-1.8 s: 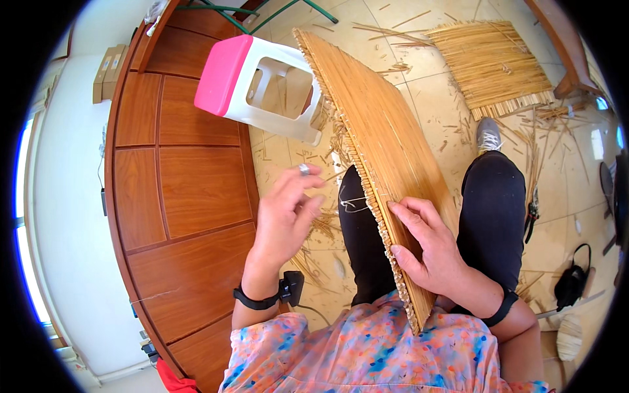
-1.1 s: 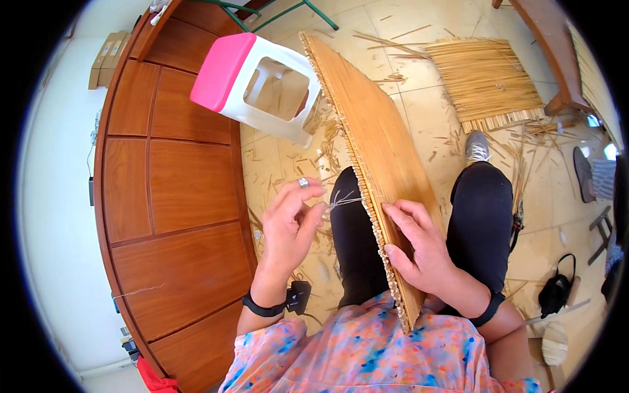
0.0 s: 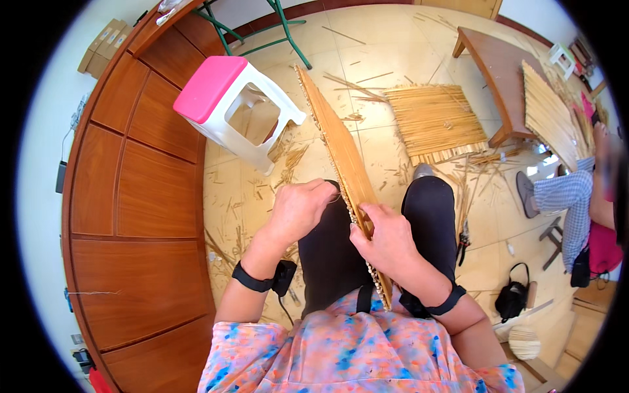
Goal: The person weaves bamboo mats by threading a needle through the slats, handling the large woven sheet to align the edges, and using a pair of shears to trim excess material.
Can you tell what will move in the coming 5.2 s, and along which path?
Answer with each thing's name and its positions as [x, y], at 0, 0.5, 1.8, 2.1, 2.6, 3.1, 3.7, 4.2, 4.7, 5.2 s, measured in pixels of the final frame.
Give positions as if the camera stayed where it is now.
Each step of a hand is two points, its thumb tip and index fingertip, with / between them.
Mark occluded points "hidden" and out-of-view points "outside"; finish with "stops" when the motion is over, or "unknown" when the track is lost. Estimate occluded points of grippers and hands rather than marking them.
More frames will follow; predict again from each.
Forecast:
large woven bamboo mat: [346, 172] [368, 173] stops
white thread: [336, 195] [321, 202] [321, 201] [342, 174] [385, 150] [395, 175] [346, 197] [369, 168] [372, 183] [359, 210]
left hand: [329, 196]/[327, 196] [291, 204]/[293, 205] [331, 195]/[331, 172] [331, 174]/[332, 156] [347, 173]/[351, 149] [381, 182]/[381, 173] [340, 193]/[341, 189] [332, 163]/[343, 140] [362, 193]/[365, 187] [342, 223]/[345, 215]
right hand: [353, 230]/[362, 206] [375, 218]/[384, 204] [418, 159]/[417, 150] [355, 178]/[350, 171] [380, 162]/[370, 156] [428, 161]/[420, 146] [368, 215]/[362, 210] [380, 200]/[376, 193] [438, 184]/[436, 172] [369, 235]/[362, 227]

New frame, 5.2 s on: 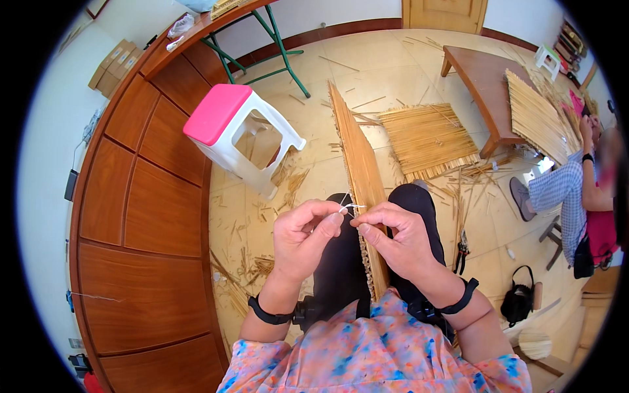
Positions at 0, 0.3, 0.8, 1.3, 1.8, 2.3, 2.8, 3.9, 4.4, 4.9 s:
white thread: [351, 206] [355, 211] [360, 218] [365, 220] [360, 218] [361, 212] [362, 218] [365, 216] [362, 209] [359, 215]
left hand: [336, 218]/[339, 211] [340, 220]/[343, 211] [345, 225]/[346, 222] [350, 220]/[352, 223] [360, 223]/[361, 226] [350, 221]/[354, 221] [360, 222]/[359, 226] [363, 222]/[360, 225] [353, 219]/[355, 220] [360, 221]/[359, 226]
right hand: [361, 230]/[355, 223] [361, 234]/[355, 227] [359, 240]/[354, 234] [364, 227]/[361, 205] [361, 216]/[375, 216] [378, 203]/[380, 204] [363, 216]/[372, 213] [362, 210]/[380, 215] [384, 191]/[389, 202] [361, 213]/[371, 213]

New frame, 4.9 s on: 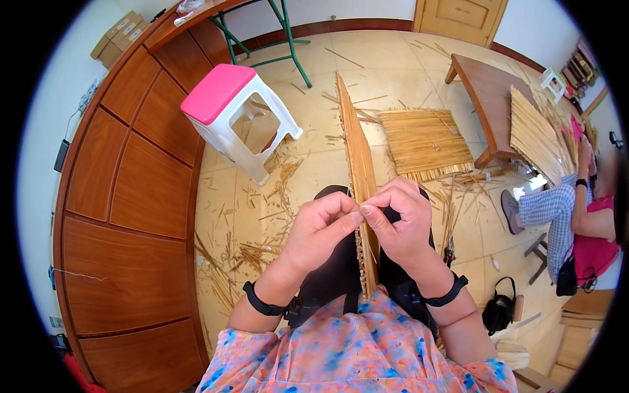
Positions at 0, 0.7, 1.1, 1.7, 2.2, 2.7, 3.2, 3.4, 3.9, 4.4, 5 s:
white thread: [360, 209] [353, 213] [355, 220] [360, 229] [372, 227] [372, 226] [370, 226] [369, 225] [371, 222] [356, 222] [383, 223]
left hand: [360, 215]/[358, 220] [347, 219]/[347, 221] [347, 221]/[350, 218] [353, 229]/[352, 232] [366, 229]/[361, 235] [365, 231]/[360, 237] [364, 230]/[360, 236] [361, 229]/[359, 233] [367, 231]/[364, 232] [350, 226]/[348, 225] [304, 188]/[306, 170]
right hand: [362, 207]/[372, 208] [370, 225]/[377, 228] [362, 248]/[367, 249] [362, 239]/[365, 237] [370, 236]/[375, 236] [368, 238]/[372, 237] [366, 238]/[372, 239] [366, 240]/[372, 239] [366, 241]/[372, 240] [364, 234]/[368, 230] [385, 224]/[388, 225]

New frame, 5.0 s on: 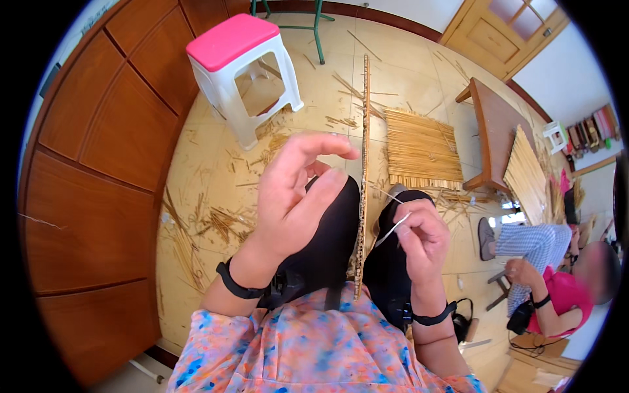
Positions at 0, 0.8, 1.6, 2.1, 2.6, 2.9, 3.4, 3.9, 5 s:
large woven bamboo mat: [365, 177] [386, 165] [401, 169] [388, 176] [367, 174] [356, 177] [350, 182] [291, 125] [252, 73]
white thread: [395, 226] [413, 235] [396, 214] [355, 202] [319, 200] [321, 175] [330, 173] [226, 154] [238, 136]
metal needle: hidden hidden hidden [410, 210] [364, 212] [354, 220] [337, 233] [349, 238] [349, 135]
left hand: [339, 171]/[347, 151] [397, 209]/[396, 172] [411, 206]/[420, 210] [373, 189]/[362, 211] [333, 182]/[330, 204] [333, 164]/[336, 156] [335, 177]/[336, 167] [231, 159]/[232, 140] [237, 131]/[234, 120]
right hand: [397, 227]/[400, 229] [404, 238]/[419, 239] [431, 229]/[433, 232] [409, 214]/[401, 222] [365, 220]/[368, 219] [357, 232]/[359, 228] [344, 246]/[349, 238] [349, 245]/[345, 241] [348, 120]/[346, 126]

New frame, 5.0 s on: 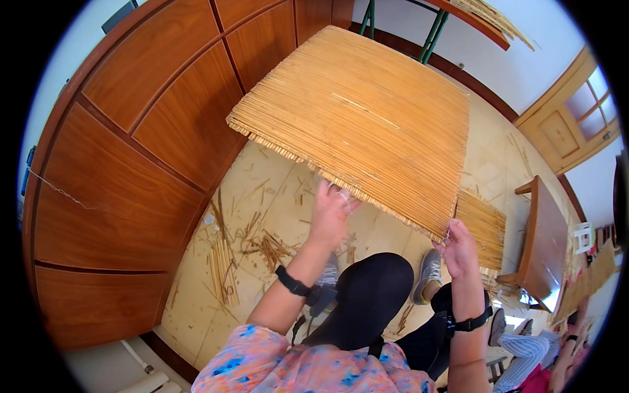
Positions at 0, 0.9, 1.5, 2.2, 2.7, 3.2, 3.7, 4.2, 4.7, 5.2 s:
metal needle: [447, 234] [453, 235] [458, 235] [458, 236] [451, 235] [452, 235] [452, 234] [456, 237] [458, 235] [462, 233]
left hand: [347, 192]/[342, 173] [290, 143]/[295, 143] [322, 175]/[323, 177] [328, 173]/[327, 170] [299, 175]/[296, 175] [346, 189]/[347, 179] [325, 177]/[320, 175] [325, 201]/[330, 178] [282, 140]/[289, 139] [242, 131]/[253, 128]
right hand: [452, 219]/[448, 225] [457, 221]/[454, 226] [464, 221]/[461, 226] [463, 224]/[460, 229] [454, 223]/[451, 226] [456, 224]/[452, 228] [454, 224]/[450, 229] [458, 225]/[456, 228] [463, 223]/[460, 226] [469, 221]/[467, 224]

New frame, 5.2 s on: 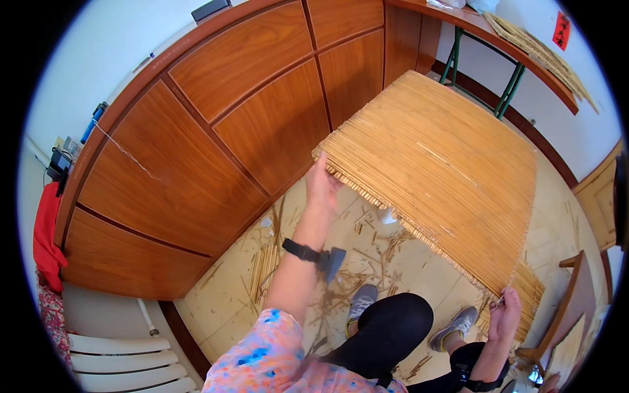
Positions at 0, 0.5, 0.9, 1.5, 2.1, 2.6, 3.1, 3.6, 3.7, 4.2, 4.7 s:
large woven bamboo mat: [440, 172] [442, 169] [439, 171] [446, 170] [447, 176] [442, 174] [440, 175] [442, 177] [443, 178] [421, 172] [418, 187]
metal needle: [499, 300] hidden hidden hidden hidden hidden hidden hidden hidden hidden [467, 286]
left hand: [324, 153]/[335, 152] [316, 154]/[322, 152] [295, 155]/[304, 161] [320, 154]/[328, 155] [329, 167]/[335, 166] [347, 140]/[345, 152] [340, 134]/[342, 151] [344, 149]/[349, 156] [340, 153]/[345, 160] [328, 207]/[335, 206] [365, 237]/[381, 240]
right hand: [509, 290]/[506, 292] [510, 289]/[508, 291] [509, 289]/[507, 291] [505, 287]/[504, 287] [510, 289]/[508, 290] [510, 287]/[508, 286] [514, 289]/[512, 289] [514, 288]/[513, 287] [514, 286]/[513, 285] [543, 225]/[542, 226] [467, 289]/[462, 294]

